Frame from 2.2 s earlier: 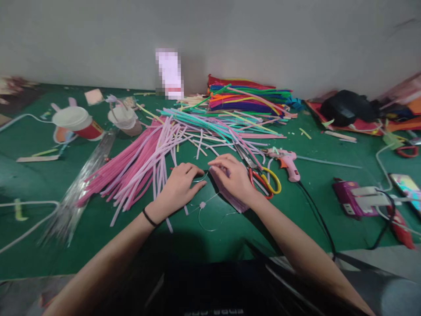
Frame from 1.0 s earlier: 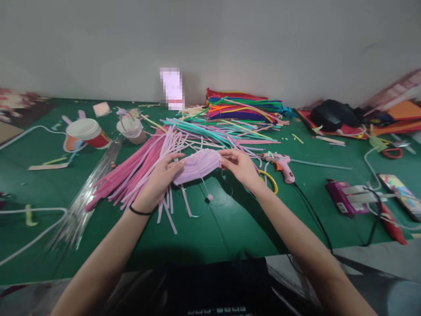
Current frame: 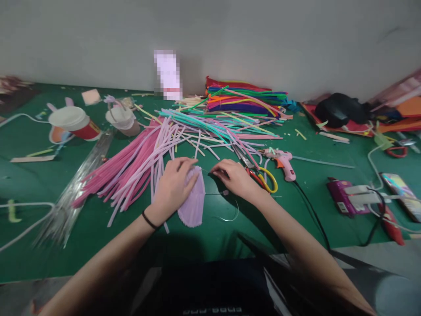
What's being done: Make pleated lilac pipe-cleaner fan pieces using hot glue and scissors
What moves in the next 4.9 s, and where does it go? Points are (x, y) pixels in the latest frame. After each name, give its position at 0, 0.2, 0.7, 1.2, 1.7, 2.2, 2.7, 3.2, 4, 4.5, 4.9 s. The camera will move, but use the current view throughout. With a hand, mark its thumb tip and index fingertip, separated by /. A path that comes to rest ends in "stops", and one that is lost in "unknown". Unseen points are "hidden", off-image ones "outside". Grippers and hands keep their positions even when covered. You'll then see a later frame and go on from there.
pleated lilac pipe-cleaner fan with wire stem: (192, 197) (195, 200) (195, 200) (195, 199) (196, 200) (191, 198) (195, 184) (197, 181) (200, 175) (195, 180) (190, 177)
left hand: (197, 173)/(198, 161) (207, 189)/(210, 174) (208, 191)/(210, 173) (208, 190)/(211, 175) (210, 190)/(211, 177) (197, 182)/(188, 161) (207, 154)/(202, 159) (216, 158)/(210, 162) (220, 147)/(214, 153) (221, 151)/(216, 156) (214, 152)/(209, 159)
right hand: (214, 173)/(211, 175) (213, 175)/(210, 176) (214, 175)/(211, 177) (216, 175)/(213, 176) (214, 174)/(216, 176) (221, 178)/(219, 170) (217, 162)/(220, 170) (219, 161)/(222, 166) (222, 156)/(222, 159) (219, 157)/(221, 161) (222, 150)/(216, 163)

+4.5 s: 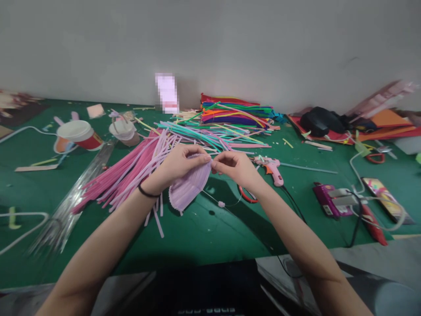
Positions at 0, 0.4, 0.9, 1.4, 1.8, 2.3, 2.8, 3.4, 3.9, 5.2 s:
pleated lilac pipe-cleaner fan with wire stem: (189, 185) (186, 183) (191, 181) (193, 181) (206, 157) (206, 151) (198, 151) (207, 151) (218, 143) (222, 157)
left hand: (212, 159)/(208, 163) (207, 160)/(202, 166) (192, 172)/(186, 168) (190, 184)/(186, 169) (182, 150)/(194, 153) (184, 158)/(190, 157) (171, 149)/(183, 150) (191, 168)/(200, 168) (187, 158)/(200, 162) (206, 179)/(202, 184)
right hand: (210, 164)/(212, 168) (213, 158)/(209, 169) (218, 170)/(215, 168) (216, 167)/(214, 166) (227, 156)/(226, 156) (225, 157)/(224, 159) (223, 157)/(216, 164) (225, 157)/(223, 160) (232, 153)/(232, 157) (230, 155)/(228, 156)

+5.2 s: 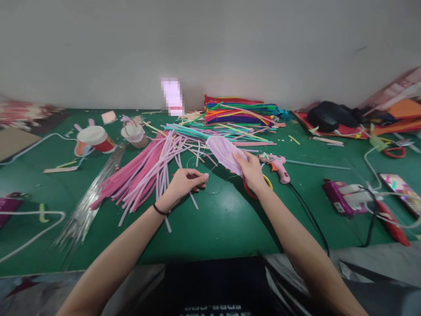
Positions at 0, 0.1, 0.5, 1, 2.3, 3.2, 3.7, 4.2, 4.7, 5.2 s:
pleated lilac pipe-cleaner fan with wire stem: (226, 154) (225, 153) (216, 142) (215, 142) (229, 157) (224, 161) (223, 164) (230, 185) (232, 195) (229, 195)
left hand: (211, 176)/(207, 182) (210, 176)/(207, 181) (205, 169)/(201, 171) (203, 168)/(201, 170) (196, 167)/(195, 163) (204, 175)/(204, 168) (202, 175)/(202, 169) (206, 182)/(210, 177) (204, 184)/(204, 184) (201, 182)/(199, 183)
right hand: (233, 152)/(232, 154) (234, 150)/(231, 152) (236, 148)/(229, 152) (220, 160)/(221, 161) (238, 153)/(236, 147) (232, 157)/(228, 152) (230, 161)/(228, 157) (217, 173)/(214, 163) (210, 184)/(210, 182) (204, 184)/(204, 182)

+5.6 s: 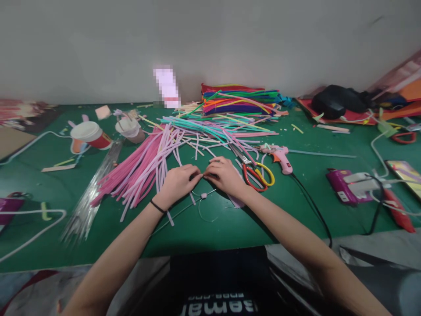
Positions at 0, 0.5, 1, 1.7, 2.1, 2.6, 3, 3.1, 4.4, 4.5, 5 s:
pleated lilac pipe-cleaner fan with wire stem: (230, 187) (229, 187) (229, 186) (229, 182) (212, 164) (217, 156) (212, 163) (210, 165) (209, 163) (211, 163) (213, 164)
left hand: (201, 175)/(198, 177) (200, 174)/(197, 176) (200, 174)/(198, 176) (199, 173)/(196, 175) (186, 157)/(186, 161) (198, 163)/(192, 149) (204, 172)/(205, 156) (211, 182)/(212, 161) (178, 156)/(181, 153) (188, 163)/(192, 160) (198, 172)/(199, 171)
right hand: (204, 177)/(204, 178) (205, 176)/(205, 176) (205, 176)/(204, 177) (229, 158)/(226, 156) (230, 147)/(221, 147) (231, 159)/(230, 145) (224, 162)/(215, 154) (217, 165)/(213, 154) (210, 170)/(206, 161) (206, 172)/(203, 164) (236, 147)/(231, 152)

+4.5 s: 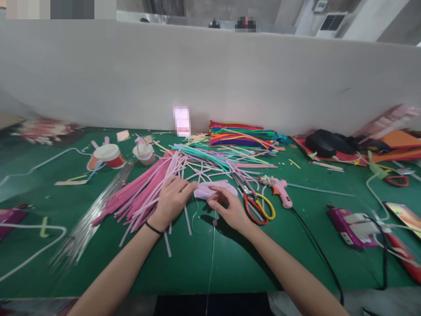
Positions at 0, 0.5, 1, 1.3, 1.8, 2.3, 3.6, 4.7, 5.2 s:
single lilac pipe cleaner: hidden (259, 179) (274, 174) (266, 179) (253, 191) (242, 202) (231, 193) (217, 188) (219, 191)
left hand: (194, 188)/(198, 186) (202, 198)/(203, 197) (207, 205)/(213, 192) (210, 206)/(211, 192) (208, 203)/(208, 205) (207, 201)/(209, 199) (195, 208)/(194, 206) (205, 198)/(205, 195) (192, 198)/(196, 190)
right hand: (210, 199)/(208, 191) (239, 178)/(234, 181) (254, 179)/(249, 190) (251, 180)/(246, 188) (230, 202)/(228, 203) (228, 201)/(226, 204) (217, 208)/(214, 207) (215, 204)/(212, 203) (213, 205)/(213, 203)

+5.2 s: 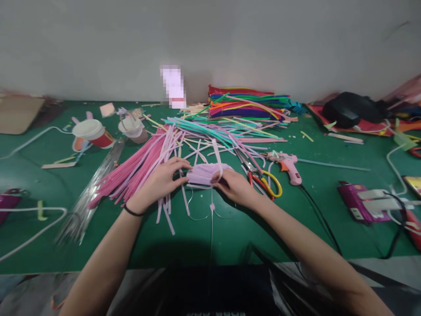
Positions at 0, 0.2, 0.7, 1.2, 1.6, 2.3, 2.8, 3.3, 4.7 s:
pleated lilac pipe-cleaner fan with wire stem: (210, 174) (210, 174) (212, 173) (212, 172) (213, 172) (213, 173) (213, 172) (213, 173) (211, 162)
single lilac pipe cleaner: (220, 169) (221, 168) (222, 168) (225, 167) (220, 166) (207, 151) (193, 156) (192, 160) (160, 162)
left hand: (190, 178)/(194, 170) (188, 184)/(190, 182) (199, 189)/(207, 187) (207, 188)/(209, 188) (209, 183)/(211, 184) (208, 180)/(208, 183) (208, 182)/(210, 182) (213, 182)/(211, 178) (196, 169)/(192, 172)
right hand: (214, 185)/(213, 182) (214, 185)/(213, 183) (214, 184)/(213, 183) (216, 184)/(213, 182) (216, 182)/(213, 183) (215, 184)/(214, 183) (211, 185)/(212, 182) (211, 186)/(210, 185) (225, 176)/(226, 176)

